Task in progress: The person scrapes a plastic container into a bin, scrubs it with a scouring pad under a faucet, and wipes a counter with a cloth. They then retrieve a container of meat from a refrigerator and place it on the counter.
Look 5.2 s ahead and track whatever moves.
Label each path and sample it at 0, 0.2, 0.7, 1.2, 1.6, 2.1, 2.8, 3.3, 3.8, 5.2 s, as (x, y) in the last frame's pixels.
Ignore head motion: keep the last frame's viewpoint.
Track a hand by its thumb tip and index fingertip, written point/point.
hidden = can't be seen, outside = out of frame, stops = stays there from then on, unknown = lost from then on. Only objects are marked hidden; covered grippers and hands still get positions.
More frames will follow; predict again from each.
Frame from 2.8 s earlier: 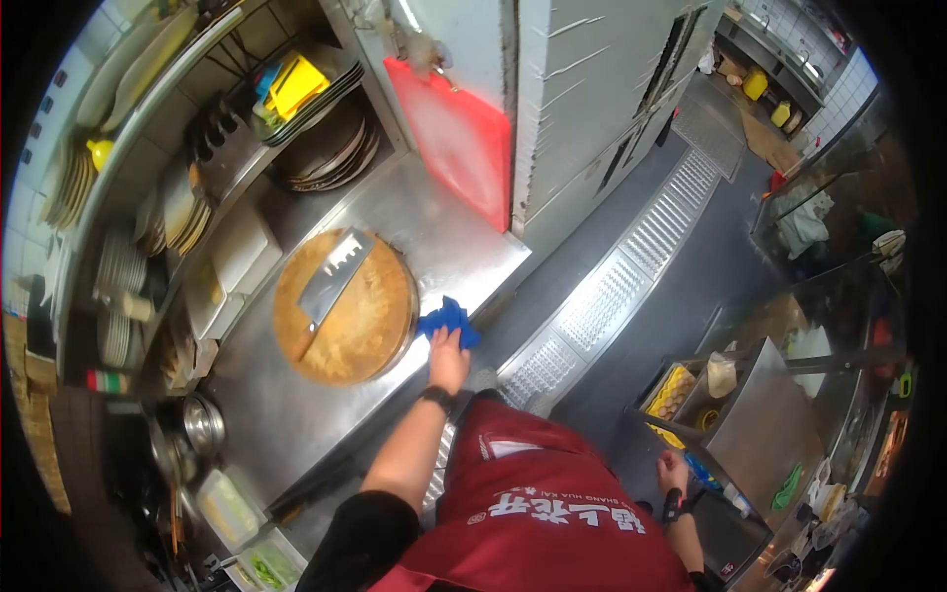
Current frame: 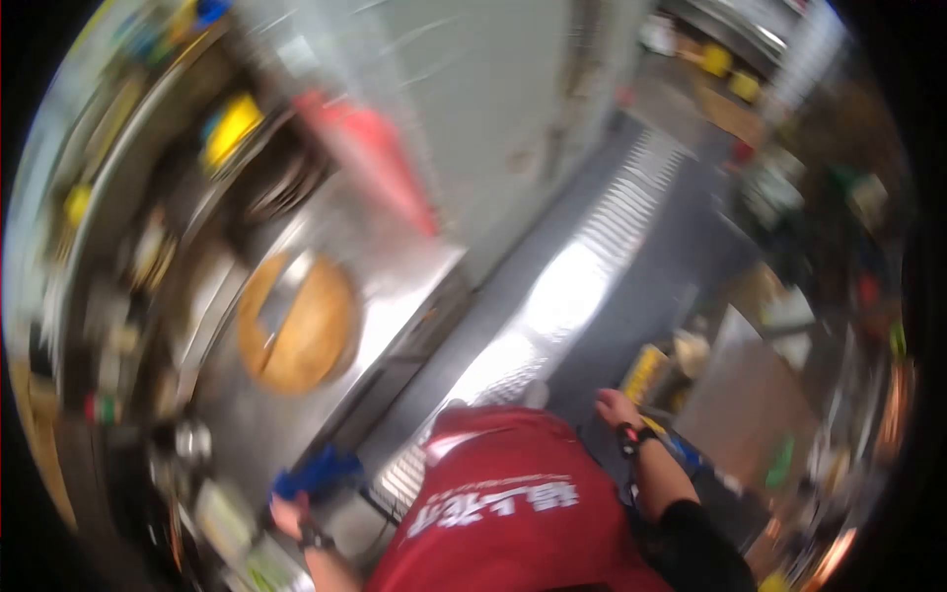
blue cloth: (318, 474) (251, 475) (196, 468) (229, 456) stops
round wooden chopping block: (297, 321) (297, 321) (297, 321) (293, 320) (298, 322) (273, 350) (270, 368) stops
cleaver with wooden handle: (284, 293) (284, 293) (284, 293) (284, 293) (265, 322) (243, 348) (225, 365) (222, 325) (220, 356) hidden
grey refrigerator door with paper label: (589, 59) hidden hidden hidden hidden hidden hidden hidden hidden outside
left hand: (288, 498)/(277, 491) (210, 499)/(214, 495) (175, 474)/(173, 475) (263, 361)/(250, 353) (293, 370)/(284, 376) (266, 403)/(256, 403) (243, 422)/(237, 422) (244, 374)/(234, 359) (262, 404)/(249, 391) (621, 73)/(619, 64)
right hand: (597, 404)/(599, 395) (589, 411)/(591, 401) (556, 396)/(559, 381) (395, 340)/(393, 306) (329, 279)/(341, 269) (300, 326)/(313, 314) (347, 346)/(367, 331) (405, 370)/(420, 354) (499, 402)/(520, 387) (717, 318)/(728, 320)

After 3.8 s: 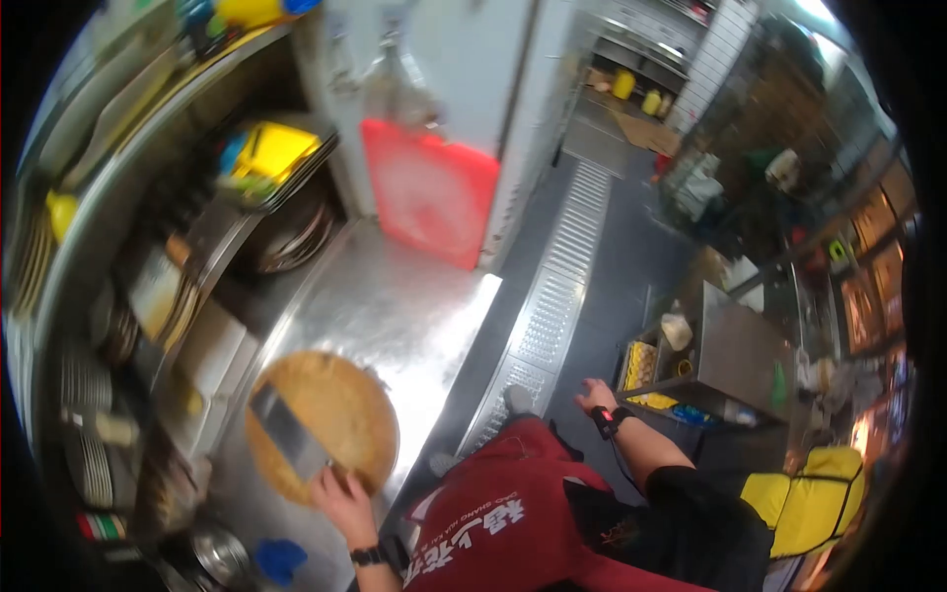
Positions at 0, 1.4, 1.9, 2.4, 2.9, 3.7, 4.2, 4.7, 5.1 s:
cleaver with wooden handle: (289, 431) hidden hidden hidden hidden hidden hidden (601, 198) (601, 198)
grey refrigerator door with paper label: hidden (596, 27) (557, 16) (648, 55) (671, 56) (655, 55) (654, 52) (636, 79) (635, 66)
left hand: (353, 477)/(330, 467) (602, 117)/(600, 110) (580, 96)/(574, 95) (671, 149)/(666, 152) (586, 96)/(580, 98) (520, 91)/(516, 94) (579, 98)/(567, 102) (620, 184)/(610, 190) (627, 185)/(617, 190)
right hand: (575, 399)/(585, 383) (703, 287)/(709, 288) (684, 188)/(683, 185) (683, 123)/(675, 102) (686, 124)/(686, 117) (689, 132)/(690, 131) (689, 139)/(688, 131) (676, 122)/(668, 114) (677, 117)/(668, 117)

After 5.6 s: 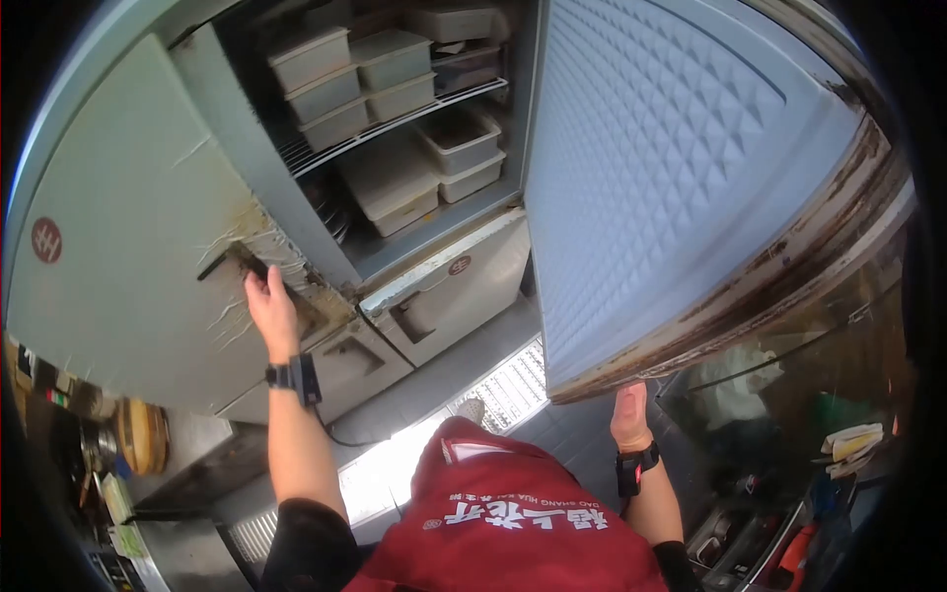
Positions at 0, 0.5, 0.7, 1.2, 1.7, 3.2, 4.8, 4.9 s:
grey refrigerator door with paper label: (688, 200) (683, 204) (678, 198) (475, 126) (389, 94) (389, 94) (652, 260) (647, 264)
grey refrigerator door with round red sticker: (148, 244) (158, 242) (151, 263) (131, 470) (114, 447) (136, 436) (193, 279) (155, 245)
left hand: (274, 269)/(261, 269) (263, 259)/(268, 280) (269, 297)/(270, 311) (293, 532)/(276, 516) (294, 496)/(281, 478) (291, 490)/(283, 473) (266, 279)/(255, 290) (266, 285)/(255, 293)
right hand: (621, 395)/(611, 358) (611, 385)/(617, 355) (606, 387)/(611, 358) (476, 413)/(467, 354) (544, 419)/(546, 377) (375, 288)/(378, 247) (652, 420)/(664, 410) (660, 427)/(675, 420)

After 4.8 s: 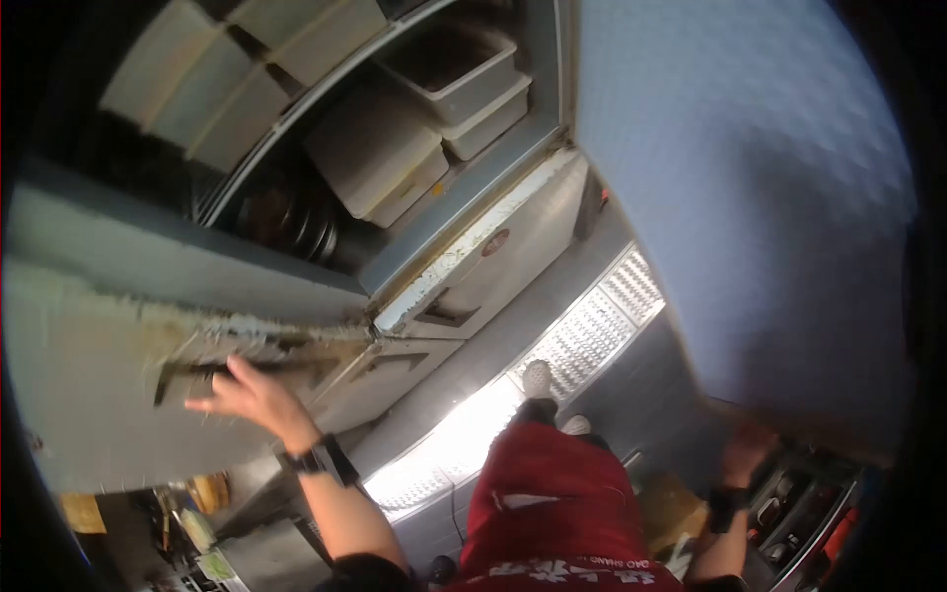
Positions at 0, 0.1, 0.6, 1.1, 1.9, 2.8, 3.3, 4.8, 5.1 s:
grey refrigerator door with paper label: (755, 222) (738, 217) (722, 206) (787, 100) (788, 90) (788, 86) (729, 77) hidden hidden
grey refrigerator door with round red sticker: (155, 385) (100, 371) (100, 371) (100, 371) (100, 371) (100, 371) (100, 371) hidden hidden
white plastic container of meat strips: hidden hidden hidden hidden hidden (377, 244) (421, 341) (408, 324) (382, 292)
left hand: (234, 359)/(230, 369) (239, 362)/(234, 369) (242, 370)/(211, 383) (347, 135)/(333, 134) (302, 109)/(307, 109) (352, 368)/(362, 335) (377, 442)/(379, 411) (421, 382)/(401, 374) (297, 373)/(278, 377)
right hand: (745, 427)/(758, 417) (749, 426)/(765, 418) (757, 411)/(771, 409) (800, 423)/(806, 403) (814, 401)/(818, 385) (812, 393)/(821, 364) (766, 314)/(774, 245) (466, 334)/(443, 315) (435, 313)/(422, 292)

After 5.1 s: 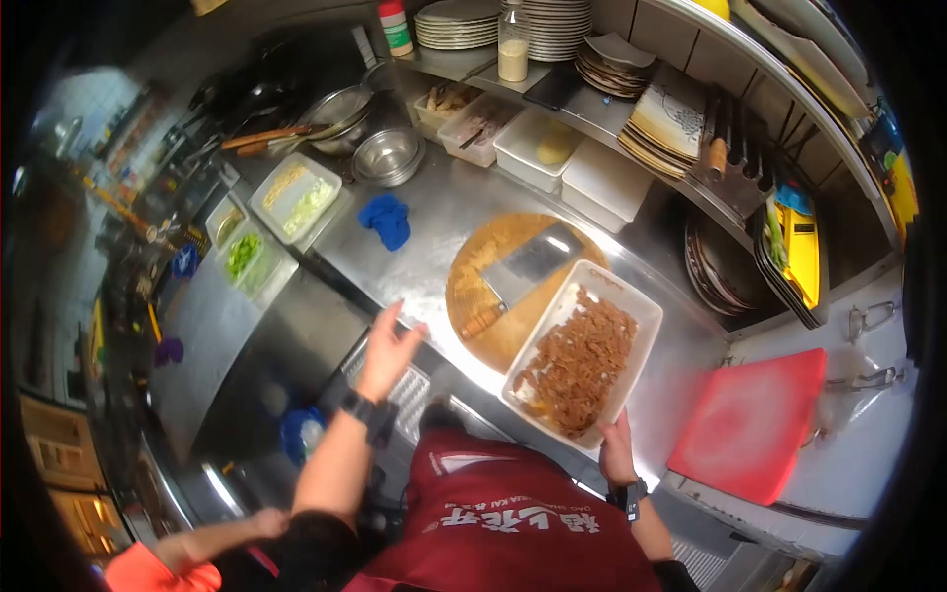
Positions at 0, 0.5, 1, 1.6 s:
white plastic container of meat strips: (582, 357) (585, 378) stops
stainless steel bowl: (388, 157) (400, 159) (382, 149) (451, 194)
left hand: (424, 332)/(403, 308) (395, 196)/(396, 182) (372, 148)/(371, 153) (397, 197)/(400, 180)
right hand: (599, 433)/(610, 398) (570, 447)/(593, 429) (566, 451)/(587, 437) (572, 459)/(593, 438)

